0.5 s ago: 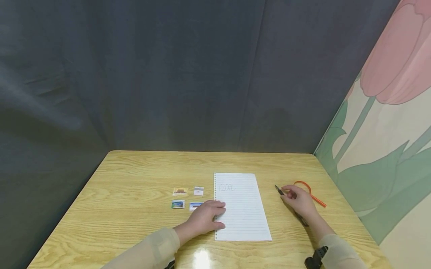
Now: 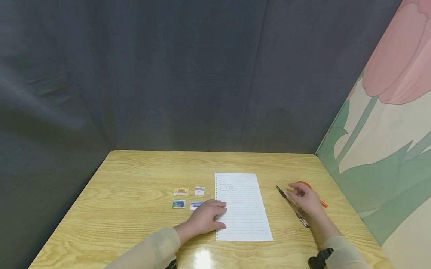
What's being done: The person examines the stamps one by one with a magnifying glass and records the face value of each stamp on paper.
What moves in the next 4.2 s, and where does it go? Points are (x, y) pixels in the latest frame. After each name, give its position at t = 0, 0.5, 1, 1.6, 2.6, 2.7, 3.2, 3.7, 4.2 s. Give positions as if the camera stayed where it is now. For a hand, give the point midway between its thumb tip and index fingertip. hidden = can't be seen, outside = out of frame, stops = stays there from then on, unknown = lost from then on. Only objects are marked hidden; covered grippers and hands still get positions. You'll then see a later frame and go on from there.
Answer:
orange magnifying glass: (310, 194) (310, 194) (310, 194) (310, 194) (310, 194) (310, 194) (310, 194) (305, 189) (278, 184)
left hand: (230, 221) (219, 208) (204, 206) (200, 208) stops
right hand: (293, 189) (310, 188) (320, 190) (323, 195) (322, 198) (322, 198) (322, 200) (317, 194) (290, 187)

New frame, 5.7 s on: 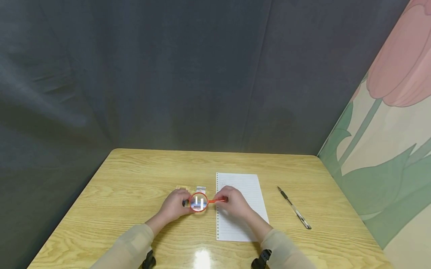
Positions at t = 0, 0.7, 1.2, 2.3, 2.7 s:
orange magnifying glass: (207, 202) (206, 203) (206, 203) (206, 203) (221, 201)
right hand: (219, 202) (218, 204) (218, 204) (218, 205) (233, 204)

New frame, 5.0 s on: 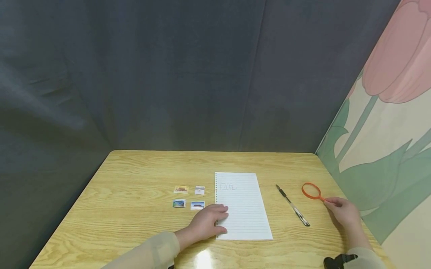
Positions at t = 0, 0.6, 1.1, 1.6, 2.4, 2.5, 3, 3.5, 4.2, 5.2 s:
black and clear pen: (292, 205) (292, 205) (292, 205) (292, 205) (292, 205) (292, 205) (292, 204) (292, 203) (285, 198) (268, 182)
right hand: (331, 201) (316, 190) (294, 191) (289, 194) (288, 195) (288, 195) (289, 196) (290, 196) (283, 185) (258, 182)

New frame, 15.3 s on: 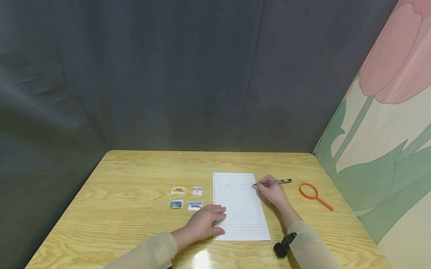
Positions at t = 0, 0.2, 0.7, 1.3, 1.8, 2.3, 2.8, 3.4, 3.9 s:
black and clear pen: (271, 183) (270, 183) (271, 183) (272, 184) (271, 183) (271, 184) (274, 183) (275, 193) (279, 196)
right hand: (264, 185) (262, 186) (265, 185) (265, 187) (264, 185) (263, 188) (264, 184) (272, 182) (277, 182)

